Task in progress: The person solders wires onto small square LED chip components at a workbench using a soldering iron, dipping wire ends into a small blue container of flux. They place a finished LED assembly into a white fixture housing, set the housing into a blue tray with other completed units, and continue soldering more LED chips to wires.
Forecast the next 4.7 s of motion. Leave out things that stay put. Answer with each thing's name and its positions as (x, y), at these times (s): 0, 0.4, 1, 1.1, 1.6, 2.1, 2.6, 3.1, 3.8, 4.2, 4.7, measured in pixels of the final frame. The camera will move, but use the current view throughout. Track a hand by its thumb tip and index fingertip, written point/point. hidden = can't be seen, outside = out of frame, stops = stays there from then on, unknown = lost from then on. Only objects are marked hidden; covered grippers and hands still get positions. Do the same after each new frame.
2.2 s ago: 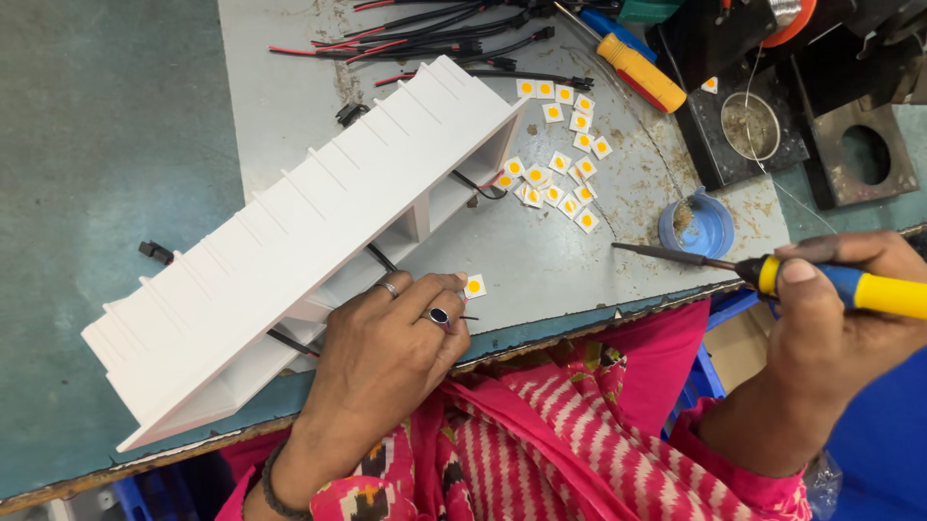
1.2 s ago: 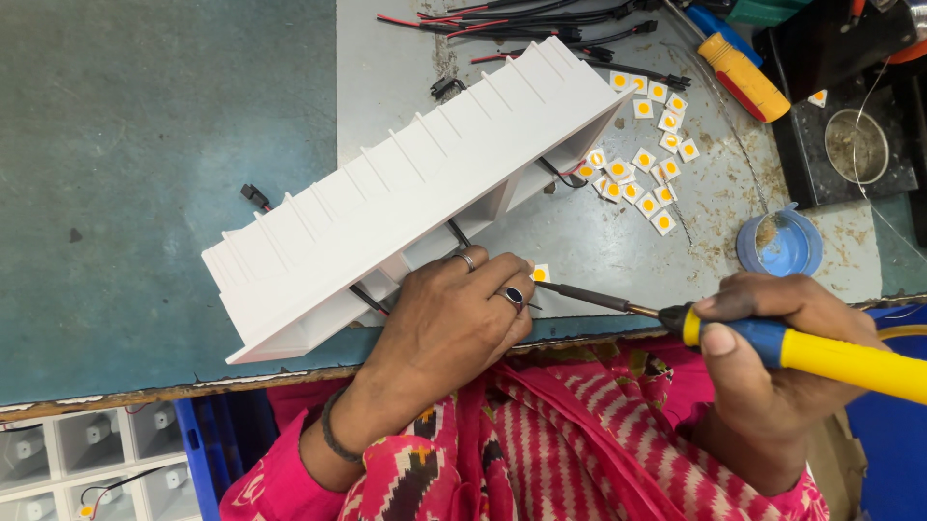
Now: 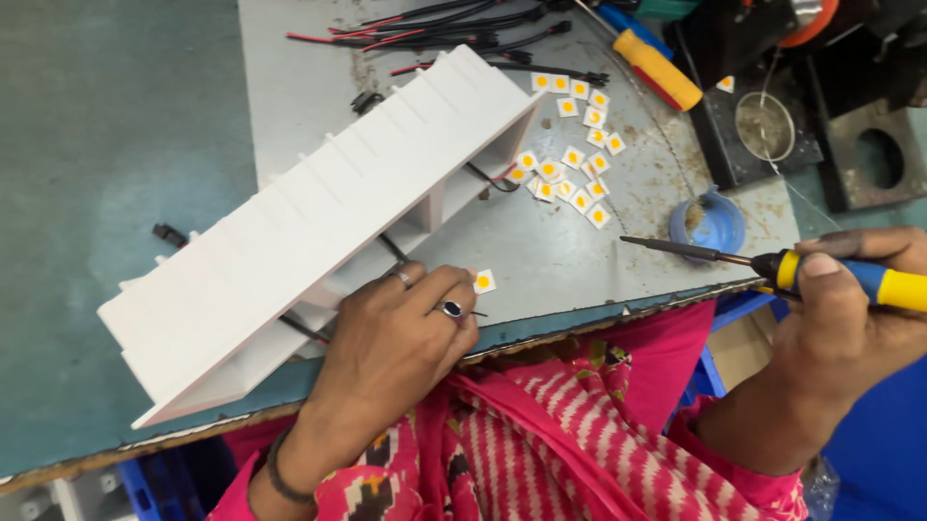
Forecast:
yellow and blue soldering iron: (804, 274) (809, 272) (740, 291) (702, 297) (669, 297) (675, 298) (719, 279) (580, 206) (562, 198) (561, 209) (549, 218)
square white and yellow LED chip: (484, 281) (480, 284) (487, 275) (488, 273) (492, 271) (491, 271) (497, 268) (505, 258) (484, 266) (480, 273) (474, 278)
black cable with red and black leads: (392, 247) (388, 250) (396, 240) (399, 240) (402, 237) (400, 237) (416, 218) (410, 197) (393, 200) (392, 209) (391, 224)
left hand: (472, 317)/(456, 315) (468, 323)/(456, 309) (474, 305)/(462, 307) (476, 303)/(464, 305) (482, 303)/(471, 300) (481, 304)/(472, 300) (479, 296)/(469, 286) (484, 274)/(473, 261) (470, 289)/(477, 270) (464, 294)/(460, 281) (454, 303)/(443, 296)
right hand: (824, 275)/(824, 265) (829, 267)/(834, 264) (771, 287)/(765, 283) (722, 285)/(724, 280) (670, 284)/(674, 282) (686, 287)/(688, 282) (729, 336)/(770, 280) (542, 251)/(553, 241) (492, 257)/(534, 230) (494, 262)/(534, 244) (481, 268)/(523, 245)

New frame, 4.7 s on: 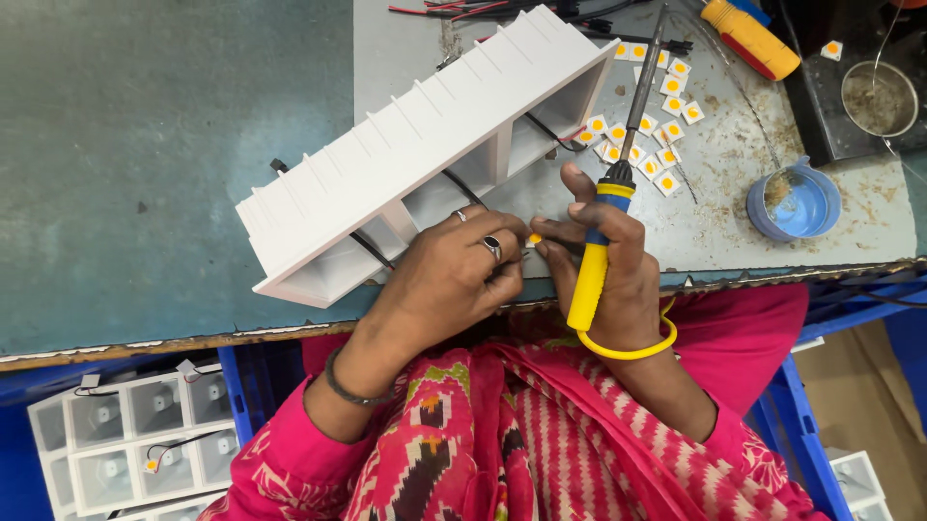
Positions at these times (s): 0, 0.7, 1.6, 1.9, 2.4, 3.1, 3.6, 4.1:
yellow and blue soldering iron: (616, 191) (749, 227) (719, 294) (714, 295) (712, 292) (710, 293) (768, 282) outside
black cable with red and black leads: (463, 188) (471, 183) (478, 178) (481, 181) (485, 182) (487, 184) (483, 184) (479, 201)
left hand: (515, 266)/(505, 258) (524, 264)/(526, 245) (528, 261)/(523, 249) (531, 263)/(526, 250) (531, 266)/(528, 251) (538, 261)/(532, 252) (535, 262)/(529, 254) (526, 277)/(513, 274)
right hand: (545, 240)/(587, 214) (693, 258)/(732, 240) (709, 285)/(723, 275) (700, 284)/(718, 280) (688, 284)/(714, 283) (689, 284)/(705, 269) (768, 304)/(771, 291) outside

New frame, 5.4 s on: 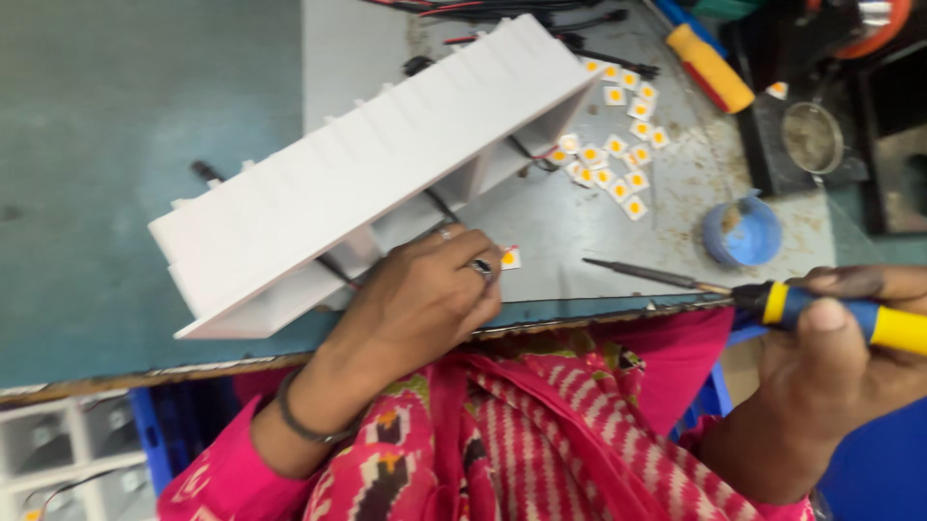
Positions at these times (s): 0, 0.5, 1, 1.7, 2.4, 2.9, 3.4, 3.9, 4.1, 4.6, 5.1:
yellow and blue soldering iron: (789, 305) (683, 294) (686, 293) (750, 301) (762, 280) (753, 278) (783, 273) (805, 270) (813, 279) (728, 172) (694, 183)
white three-compartment fixture housing: (374, 181) (374, 181) (374, 181) (374, 181) (374, 181) (286, 148) (317, 181) (391, 89) stops
small blue flux container: (742, 232) (742, 232) (742, 232) (742, 232) (742, 232) (742, 232) (742, 232) (749, 217) (760, 210) (599, 220) (593, 202)
black cable with red and black leads: (440, 205) (442, 199) (442, 198) (438, 199) (456, 160) stops
black cable with red and black leads: (338, 271) (338, 271) (338, 271) (338, 271) (338, 271) (274, 231) (354, 232) (353, 229) (353, 230) (488, 231) (503, 223)
left hand: (493, 289)/(483, 284) (497, 284)/(491, 274) (498, 281)/(492, 271) (495, 285)/(484, 278) (442, 228)/(473, 188) (316, 278)/(324, 244) (446, 229)/(447, 221) (449, 227)/(450, 221) (450, 231)/(451, 222) (465, 246)/(460, 243) (485, 249)/(483, 230)
right hand: (819, 306)/(832, 303) (691, 284)/(712, 283) (697, 284)/(716, 279) (792, 307)/(788, 291) (785, 338)/(785, 286) (777, 348)/(775, 296) (798, 244)/(797, 231) (717, 255)/(760, 223) (726, 250)/(779, 220) (564, 265)/(709, 208) (537, 260)/(648, 220)

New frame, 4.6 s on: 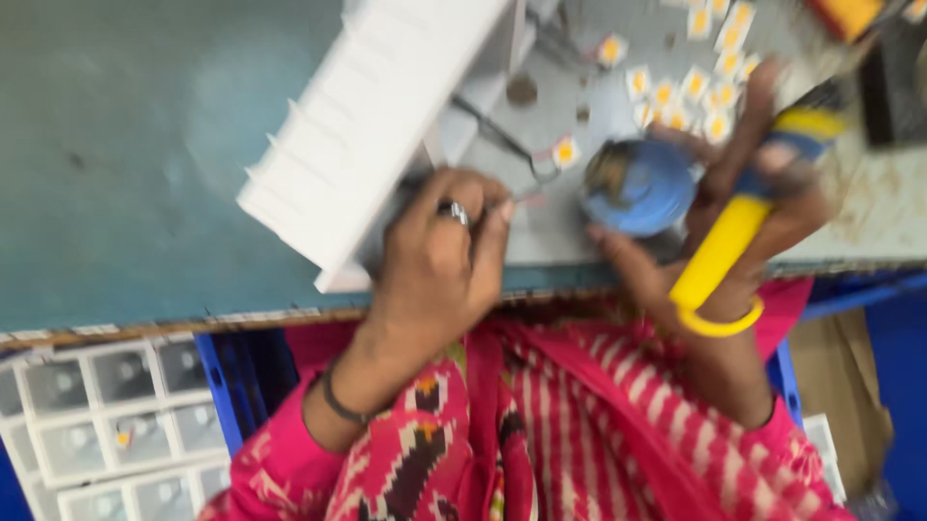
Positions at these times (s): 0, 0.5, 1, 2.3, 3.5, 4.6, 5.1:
yellow and blue soldering iron: (797, 133) (755, 145) (737, 156) (722, 168) (748, 178) stops
small blue flux container: (639, 187) (628, 173) (608, 187) (603, 189) (612, 194) stops
left hand: (502, 208)/(497, 205) (522, 212)/(522, 193) (524, 211)/(510, 211) (517, 216)/(510, 207) (515, 211)/(514, 197) stops
right hand: (604, 231)/(769, 173) (575, 224)/(698, 186) (561, 237)/(684, 197) (557, 238)/(669, 212) (563, 247)/(680, 216) stops

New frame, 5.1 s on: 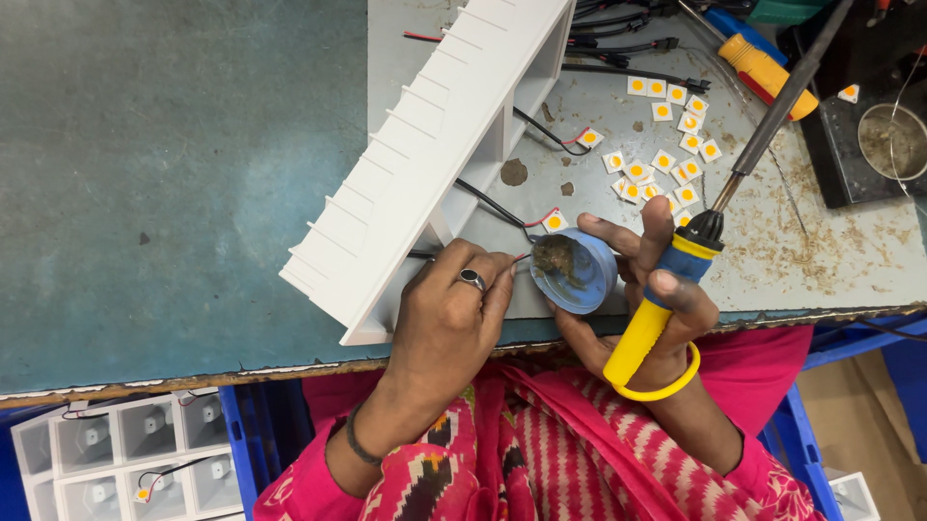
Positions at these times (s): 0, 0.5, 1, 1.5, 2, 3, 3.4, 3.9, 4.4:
yellow and blue soldering iron: (694, 247) (698, 242) (679, 253) (699, 231) (700, 241) (893, 243) outside (772, 257) (670, 248)
small blue flux container: (574, 271) (580, 265) (572, 272) (577, 268) (577, 276) (758, 227) (811, 234) stops
square white and yellow LED chip: hidden hidden hidden hidden hidden (682, 226) (682, 226) (638, 261) (547, 278)
black cable with red and black leads: (520, 258) (518, 258) (512, 267) (518, 276) (520, 277) (518, 262) (504, 273) (503, 296) (424, 269)
left hand: (508, 276)/(508, 263) (506, 276)/(504, 264) (501, 270)/(498, 269) (508, 277)/(502, 276) (511, 276)/(504, 276) (510, 271)/(504, 267) (498, 283)/(498, 272) (498, 305)/(496, 291) (505, 316)/(501, 302)
right hand: (549, 303)/(639, 279) (555, 299)/(642, 274) (551, 300)/(633, 291) (554, 303)/(655, 268) (553, 310)/(662, 279) (701, 261)/(884, 245) (743, 261)/(901, 256) (654, 284)/(723, 270) (564, 295)/(623, 270)

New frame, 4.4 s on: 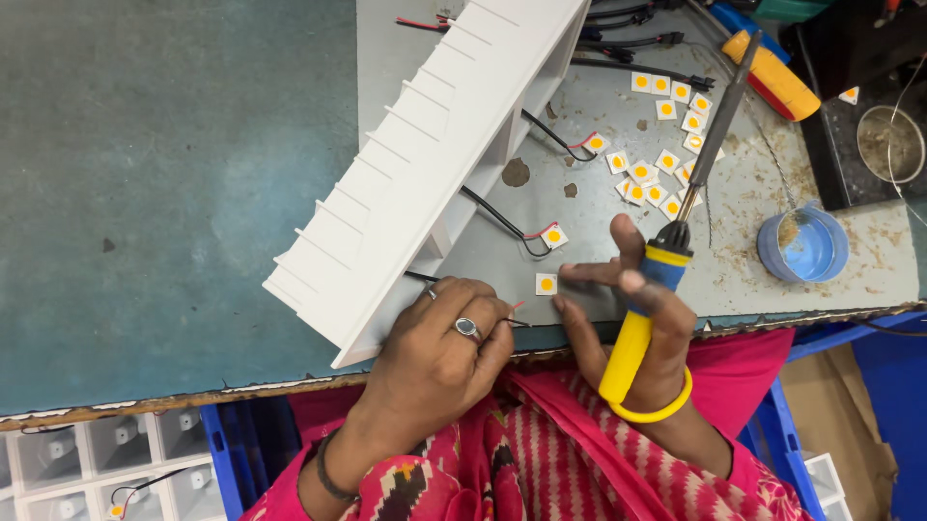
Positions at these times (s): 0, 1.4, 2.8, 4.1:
yellow and blue soldering iron: (668, 256) outside (721, 335) (730, 321)
square white and yellow LED chip: (546, 284) (524, 287) (534, 274) (538, 270)
black cable with red and black leads: (423, 276) (416, 278) (432, 265) (437, 261)
left hand: (505, 323)/(501, 310) (505, 319)/(511, 288) (510, 306)/(518, 280) (515, 310)/(517, 304)
right hand: (561, 298)/(623, 279) outside (715, 329)/(722, 307) (734, 307)/(741, 302)

